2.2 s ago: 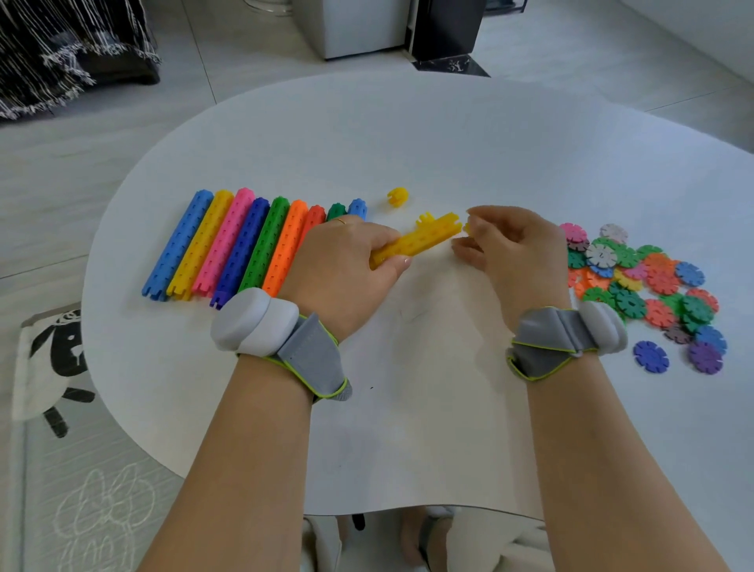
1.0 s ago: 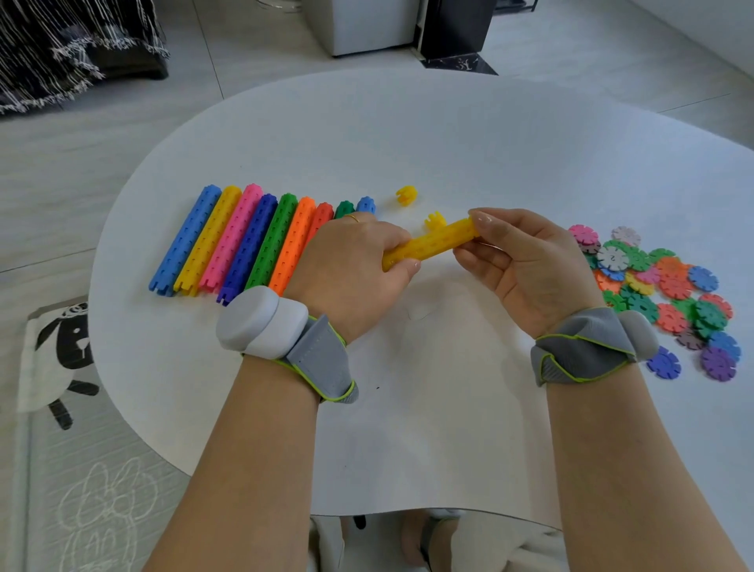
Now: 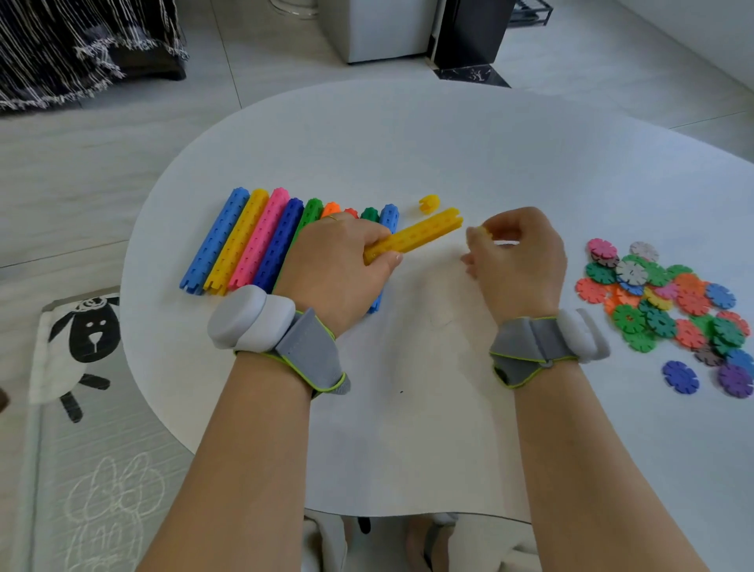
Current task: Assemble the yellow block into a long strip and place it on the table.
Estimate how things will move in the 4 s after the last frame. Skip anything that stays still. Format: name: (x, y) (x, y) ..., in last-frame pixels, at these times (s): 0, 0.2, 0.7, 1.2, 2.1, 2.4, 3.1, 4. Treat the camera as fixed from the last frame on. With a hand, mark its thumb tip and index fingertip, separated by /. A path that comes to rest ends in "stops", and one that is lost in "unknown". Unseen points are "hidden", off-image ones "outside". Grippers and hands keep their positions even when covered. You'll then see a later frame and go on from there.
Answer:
yellow block strip: (412, 236) (422, 239) (437, 245) (436, 239) (382, 223) (401, 225) (434, 243) (456, 274)
small yellow block: (482, 232) (476, 226) (491, 224) (483, 214) hidden hidden hidden hidden
small yellow block: (429, 203) (429, 203) (429, 203) (429, 203) (442, 203) (461, 207) (488, 225) hidden
left hand: (400, 238)/(391, 238) (407, 239)/(401, 234) (424, 246)/(418, 238) (417, 245)/(406, 250) (368, 226)/(361, 233) (385, 230)/(375, 234) (410, 248)/(404, 245) (414, 243)/(422, 186)
right hand: (476, 228)/(480, 227) (484, 219)/(487, 209) (489, 210)/(483, 207) (508, 191)/(473, 205) (441, 206)/(440, 198) (473, 202)/(463, 194) (494, 217)/(482, 216) (464, 286)/(477, 278)

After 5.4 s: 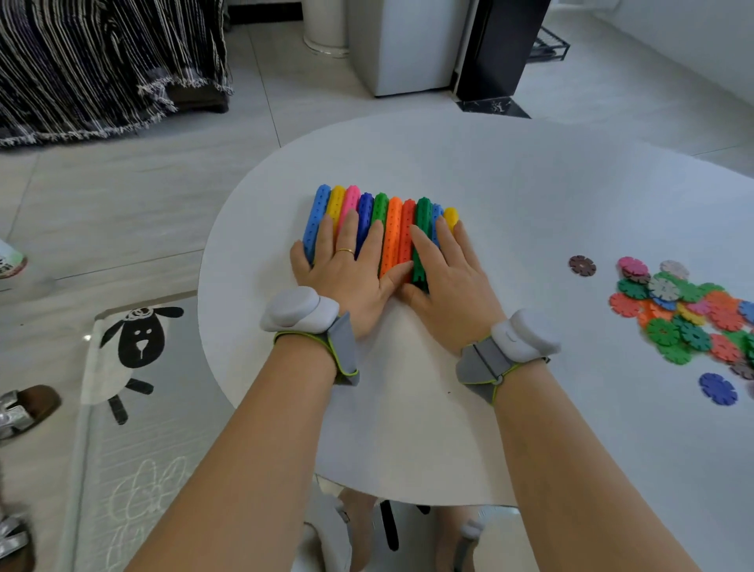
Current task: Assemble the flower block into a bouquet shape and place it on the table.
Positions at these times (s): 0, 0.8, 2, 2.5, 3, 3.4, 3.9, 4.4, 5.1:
yellow block strip: (451, 218) (516, 165) (517, 191) stops
light blue block strip: (316, 221) (394, 161) stops
yellow block strip: (333, 209) (408, 160) (408, 168) stops
pink block strip: (349, 205) (424, 149) (421, 167) stops
dark blue block strip: (363, 219) (439, 156) (432, 174) stops
green block strip: (379, 210) (450, 151) (445, 175) stops
orange block strip: (391, 235) (460, 172) (459, 179) stops
red block strip: (405, 231) (472, 172) (472, 182) stops
dark green block strip: (422, 230) (486, 166) (487, 184) stops
light blue block strip: (436, 221) (501, 161) (501, 191) stops
yellow flower disc: (690, 315) (690, 315) (690, 316) hidden hidden hidden hidden (473, 300) (473, 300)
dark blue flower disc: (718, 388) hidden (722, 392) hidden hidden hidden (511, 376) stops
brown flower disc: (582, 265) (582, 265) (582, 265) hidden hidden hidden (427, 252) (424, 243) (424, 243)
pile of colorful flower discs: (683, 316) (683, 316) (699, 314) (665, 294) (520, 295) (482, 298) (511, 313) (511, 312) (486, 305)
left hand: (406, 258)/(377, 215) (473, 191)/(446, 158) (737, 334)/(725, 275) (701, 298)/(679, 257) (519, 292)/(523, 248) (482, 292)/(482, 244) (535, 298)/(516, 247) (499, 312)/(493, 266) (477, 292)/(469, 245)
right hand: (396, 277)/(413, 217) (461, 204)/(479, 161) (706, 346)/(744, 289) (648, 316)/(693, 260) (511, 317)/(533, 255) (474, 326)/(485, 260) (535, 263)/(564, 247) (542, 310)/(547, 268) (530, 282)/(528, 254)

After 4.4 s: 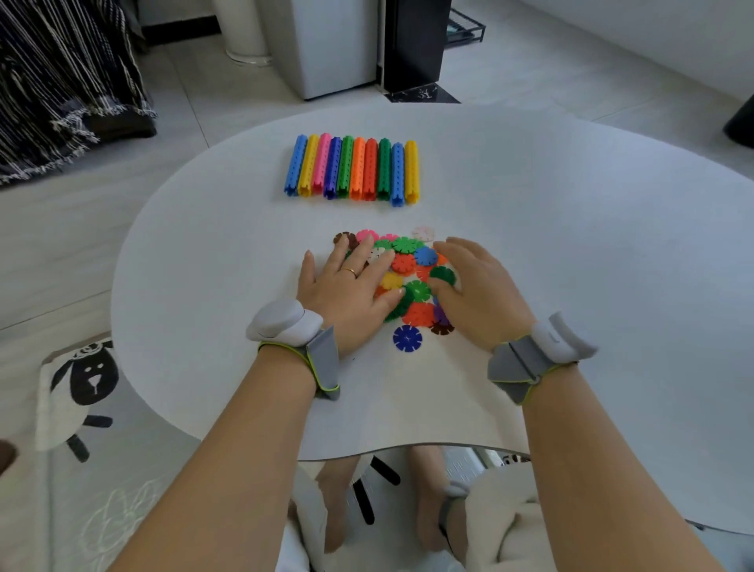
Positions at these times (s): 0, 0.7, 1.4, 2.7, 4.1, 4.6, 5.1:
white flower disc: (538, 236) (538, 236) (376, 247) (367, 244) (354, 237) (363, 240) (362, 238)
red flower disc: hidden (393, 252) (388, 242) (373, 237) (356, 248) stops
pink flower disc: hidden hidden hidden hidden (384, 252) (384, 239) (371, 235)
pile of colorful flower discs: (408, 281) (379, 278) stops
left hand: (397, 282)/(391, 243) (376, 268)/(367, 227) (369, 244)/(369, 230) (348, 228)/(365, 225) (347, 230)/(357, 217) stops
right hand: (432, 274)/(436, 236) (421, 251)/(420, 227) (387, 240)/(384, 233) (379, 243)/(375, 243) (379, 250)/(385, 235) (384, 242)/(388, 240) (379, 238)/(380, 239)

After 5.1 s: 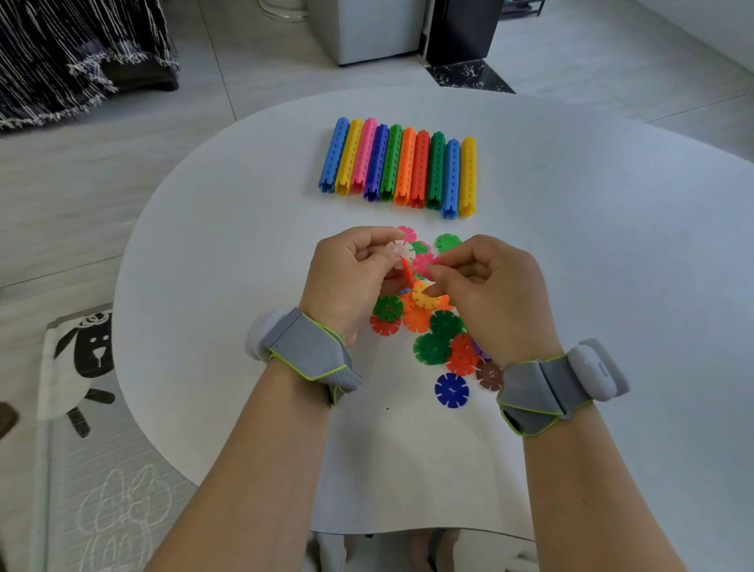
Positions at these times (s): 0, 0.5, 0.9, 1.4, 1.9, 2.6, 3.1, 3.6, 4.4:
white flower disc: (403, 251) (403, 254) (405, 253) (385, 236) (401, 251) (402, 251) (402, 252) (402, 245) (415, 249)
red flower disc: (408, 271) (408, 274) (408, 275) (387, 258) (387, 270) (391, 270) (391, 269) (392, 264) hidden
pink flower disc: (424, 264) (418, 267) (415, 264) (399, 254) (402, 275) (409, 270) (408, 272) (411, 267) (405, 275)
yellow flower disc: (425, 295) (425, 295) (425, 295) (425, 295) (431, 273) (424, 262) (422, 262) (420, 252) (421, 268)
left hand: (396, 249)/(410, 236) (398, 251)/(413, 238) (399, 248)/(416, 238) (378, 240)/(389, 228) (391, 243)/(402, 251) (396, 246)/(409, 241) (398, 247)/(411, 243) (398, 238)/(414, 231) (405, 248)/(416, 241)
right hand: (430, 264)/(433, 267) (423, 265)/(422, 267) (423, 266)/(422, 268) (428, 268)/(431, 246) (430, 267)/(438, 271) (430, 266)/(435, 266) (427, 265)/(431, 265) (421, 253)/(426, 253) (432, 281)/(446, 276)

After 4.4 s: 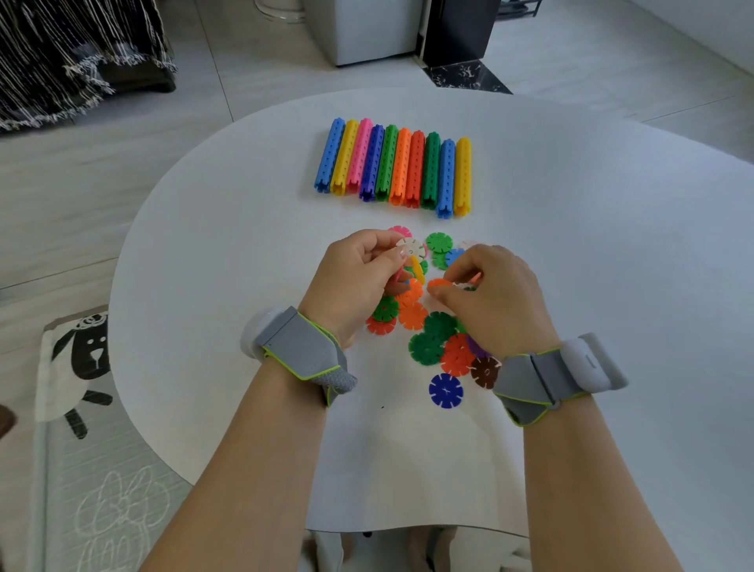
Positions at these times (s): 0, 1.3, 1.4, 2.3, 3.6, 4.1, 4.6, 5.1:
white flower disc: (410, 249) (407, 250) (401, 239) (380, 237) (394, 250) stops
pink flower disc: (399, 275) (392, 259) (392, 258) hidden hidden hidden hidden hidden
yellow flower disc: (416, 268) (411, 270) (411, 259) (376, 267) (381, 272) hidden hidden hidden
orange flower disc: (438, 287) (421, 256) (419, 244) (392, 256) (397, 268) (397, 273) (395, 270) (391, 275)
light blue flower disc: (395, 282) (395, 282) (395, 282) (395, 274) (415, 264) (410, 269) (406, 264) (400, 267)
left hand: (400, 248)/(411, 241) (390, 242)/(407, 226) (389, 231)/(403, 214) (378, 244)/(380, 228) (384, 243)/(399, 236) (382, 237)/(398, 233) (375, 233)/(398, 219) (379, 233)/(389, 207)
right hand: (427, 280)/(441, 275) (421, 255)/(416, 254) (421, 245)/(417, 242) (396, 275)/(402, 270) (419, 263)/(423, 264) (412, 266)/(417, 268) (412, 266)/(413, 270) (406, 271)/(400, 273)

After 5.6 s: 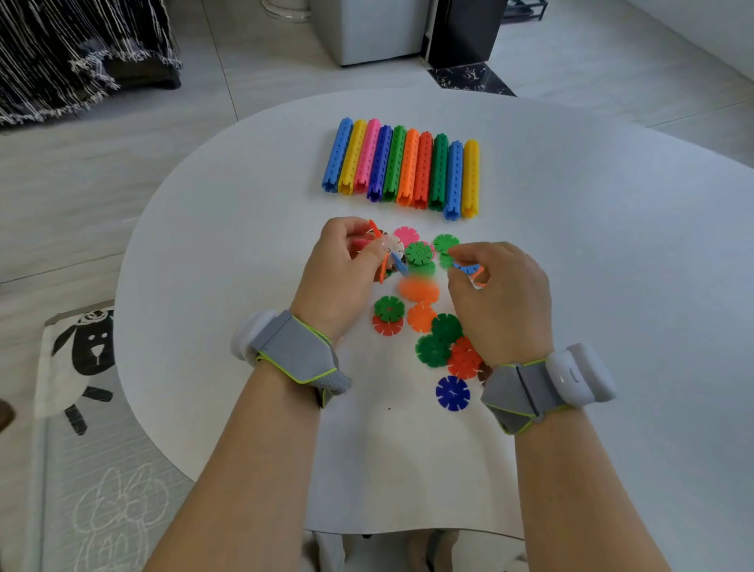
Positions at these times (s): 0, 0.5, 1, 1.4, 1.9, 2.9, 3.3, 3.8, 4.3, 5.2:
white flower disc: (392, 245) (404, 252) (417, 260) (387, 239) (397, 247) (394, 252) (394, 253) (395, 253) (393, 250) (379, 249)
red flower disc: (373, 228) (393, 231) (411, 240) (371, 221) (382, 229) (379, 232) (383, 234) (386, 235) (388, 230) (379, 229)
pink flower disc: hidden (380, 245) (397, 250) hidden hidden (365, 245) (370, 247) (372, 242) (373, 238) (361, 230)
yellow flower disc: hidden hidden (395, 269) hidden hidden hidden hidden hidden (366, 253) (348, 244)
light blue flower disc: (399, 264) (410, 275) (401, 265) (394, 258) (398, 266) (393, 274) (394, 275) (397, 283) (385, 280) (365, 274)
green flower disc: (418, 254) (418, 254) (424, 249) (429, 246) (418, 256) (413, 264) (411, 265) (407, 267) (405, 262) (380, 267)
left hand: (383, 232)/(374, 219) (399, 243)/(398, 230) (427, 268)/(409, 228) (381, 229)/(380, 217) (381, 233)/(394, 230) (380, 235)/(388, 231) (385, 236)/(390, 232) (389, 238)/(388, 235) (396, 240)/(375, 225) (369, 233)/(364, 205)
right hand: (457, 266)/(447, 246) (415, 275)/(434, 262) (428, 252)/(421, 235) (442, 243)/(432, 241) (431, 261)/(418, 252) (427, 262)/(415, 253) (423, 264)/(412, 256) (421, 268)/(413, 269) (414, 265)/(405, 252) (397, 261)/(399, 231)

